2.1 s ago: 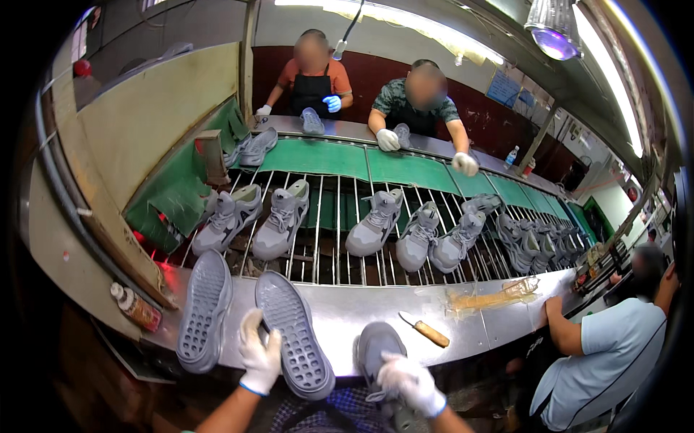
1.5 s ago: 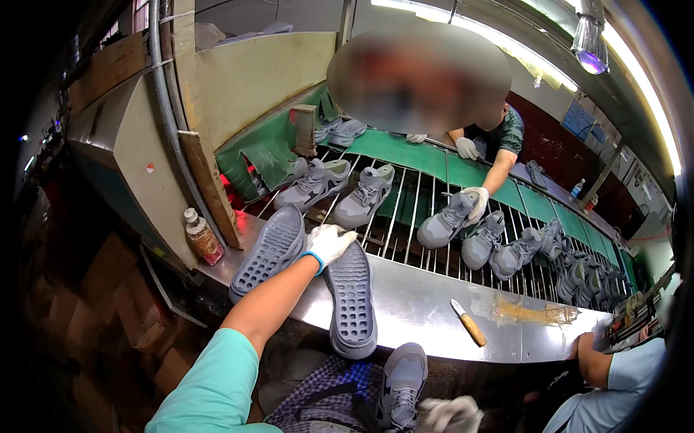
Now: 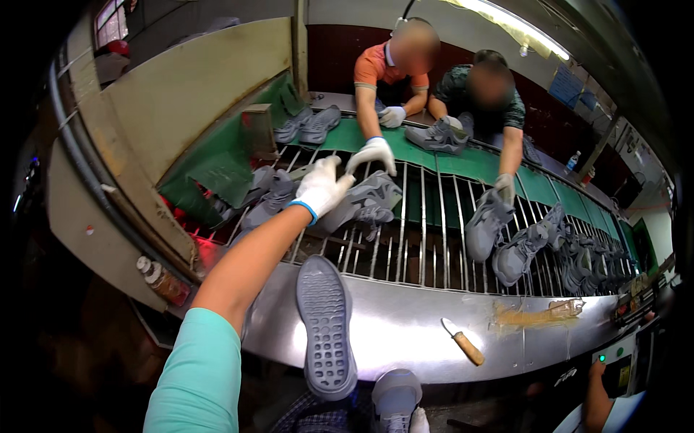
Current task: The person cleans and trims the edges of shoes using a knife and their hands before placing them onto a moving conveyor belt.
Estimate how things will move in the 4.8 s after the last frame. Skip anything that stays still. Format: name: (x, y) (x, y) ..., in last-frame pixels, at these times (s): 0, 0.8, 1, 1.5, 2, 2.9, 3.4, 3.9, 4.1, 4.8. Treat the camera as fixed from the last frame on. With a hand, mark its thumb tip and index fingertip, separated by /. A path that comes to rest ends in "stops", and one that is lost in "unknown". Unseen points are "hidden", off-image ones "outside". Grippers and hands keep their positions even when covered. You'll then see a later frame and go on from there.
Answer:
grey sneaker upper: (396, 406) (416, 405) (424, 402) outside outside outside outside outside outside (379, 425)
grey rubber sole: (325, 327) (325, 327) (329, 329) (369, 407) (390, 387) (398, 391) (404, 405) (410, 407) (413, 402) (344, 405)
grey sneaker upper: (360, 204) (359, 128) (359, 128) (359, 128) (359, 128) hidden hidden hidden hidden hidden
left hand: (353, 179)/(336, 162) (356, 225)/(335, 210) (333, 262)/(324, 250) (371, 399)/(393, 380) (375, 405)/(399, 391) (382, 423)/(411, 373) (396, 425)/(416, 398) (403, 427)/(422, 398) (399, 426)/(419, 400) (419, 381)/(435, 371)
right hand: (415, 403)/(408, 397) (446, 390)/(425, 384) (452, 387)/(427, 380) (421, 421)/(390, 414) (410, 431)/(382, 410) (434, 424)/(409, 404) (457, 413)/(443, 387) (456, 422)/(440, 399) (450, 427)/(434, 405) (431, 376)/(404, 360)

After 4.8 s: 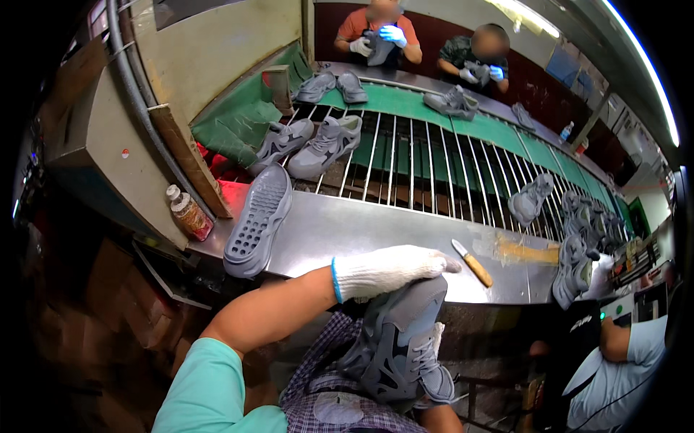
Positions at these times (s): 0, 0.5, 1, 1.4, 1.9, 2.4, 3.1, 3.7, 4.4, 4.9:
grey sneaker upper: (403, 344) (368, 336) (365, 342) (368, 341) (368, 350) (364, 349) (365, 346) (374, 340) (375, 349) (393, 335)
grey rubber sole: (369, 323) (409, 301) (407, 327) (418, 349) (415, 347) (400, 344) (401, 345) (415, 340) (417, 327) (391, 281)
left hand: (445, 266)/(455, 269) (369, 250)/(381, 244) (365, 261)/(376, 258) (368, 261)/(373, 253) (391, 268)/(387, 272) (393, 271)/(387, 273) (397, 264)/(378, 273) (364, 239)/(380, 247) (399, 262)/(401, 246) (319, 300)/(350, 302)
right hand: (448, 292)/(420, 282) (399, 342)/(409, 320) (409, 356)/(423, 321) (388, 280)/(387, 269) (407, 353)/(415, 297) (404, 334)/(410, 301) (400, 332)/(404, 293) (409, 289)/(409, 264) (405, 317)/(416, 272) (456, 330)/(467, 284)

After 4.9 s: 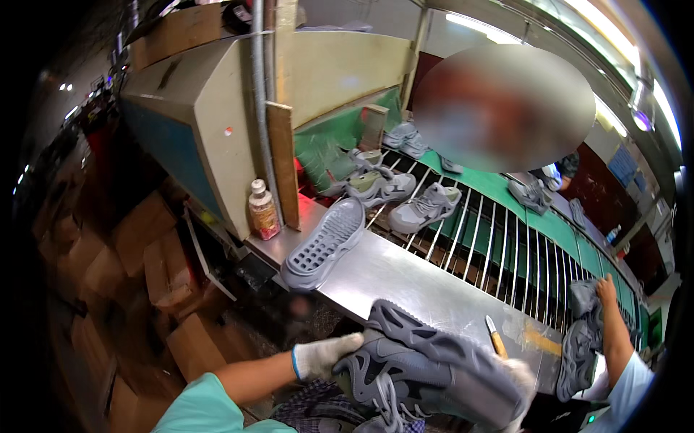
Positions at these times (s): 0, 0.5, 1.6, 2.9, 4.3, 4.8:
grey sneaker upper: (423, 384) (427, 396) (430, 374) (417, 379) (432, 324) (427, 316)
grey rubber sole: (434, 338) (437, 365) (406, 416) (410, 407) (441, 295) (441, 285)
wooden-handled knife: (496, 339) (496, 339) (496, 339) (496, 339) (468, 311) (462, 318)
left hand: (368, 334)/(389, 346) (406, 405)/(423, 369) (396, 422)/(411, 388) (392, 409)/(403, 362) (411, 344)/(408, 278) (411, 328)/(413, 267)
right hand: (482, 391)/(501, 357) (459, 353)/(453, 338) (404, 430)/(427, 398) (399, 431)/(429, 384) (470, 312)/(481, 314) (458, 326)/(473, 327)

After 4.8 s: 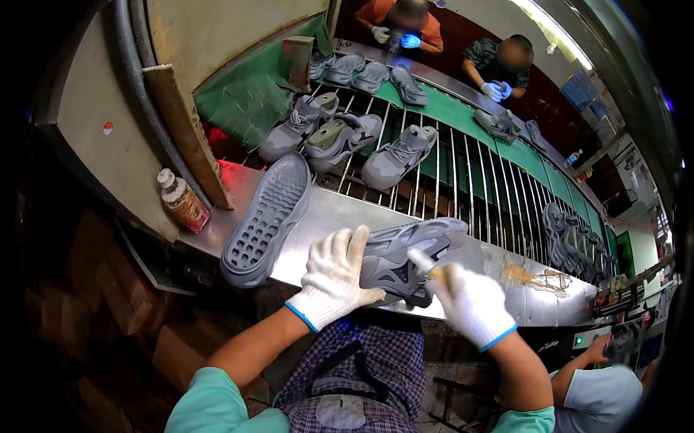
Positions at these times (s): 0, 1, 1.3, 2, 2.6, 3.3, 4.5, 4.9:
grey sneaker upper: (393, 277) (388, 269) (390, 262) (402, 264) (447, 257) (371, 278) (373, 273) (353, 263)
grey rubber sole: (401, 238) (401, 236) (396, 234) (410, 232) (462, 212) (396, 236) (396, 242) (361, 231)
wooden-handled knife: (433, 271) (414, 271) (390, 265) (482, 250) (465, 267) (390, 261) (422, 259) (401, 253)
left hand: (377, 291)/(364, 225) (368, 284)/(380, 223) (360, 285)/(365, 237) (366, 278)/(370, 246) (451, 254)/(466, 203) (375, 270)/(381, 223) (373, 264)/(404, 223) (370, 216)/(374, 208)
right hand: (430, 284)/(446, 280) (416, 281)/(428, 273) (390, 280)/(406, 270) (470, 253)/(476, 249) (457, 271)/(465, 263) (395, 275)/(405, 275) (415, 272)/(427, 269) (398, 264)/(408, 263)

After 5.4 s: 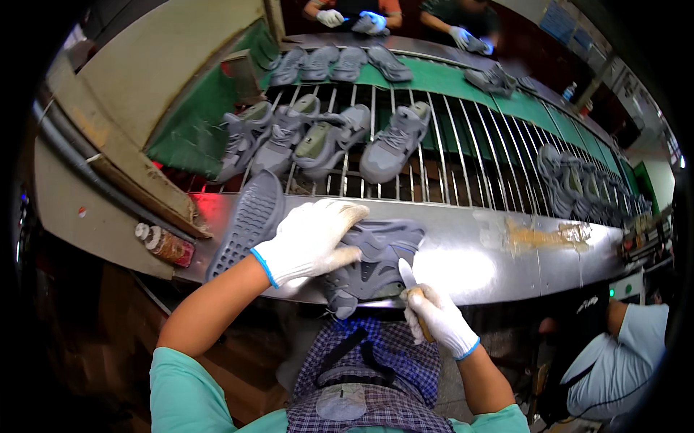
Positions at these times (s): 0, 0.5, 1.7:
grey sneaker upper: (352, 276) (357, 276) (389, 278)
grey rubber sole: (360, 237) (349, 239) (395, 236)
wooden-handled knife: (412, 288) (441, 285) (508, 264)
left hand: (357, 252)/(363, 211) (389, 285)/(406, 219) (386, 312)/(401, 273)
right hand: (410, 291)/(401, 299) (427, 289)/(420, 291) (439, 276)/(461, 235)

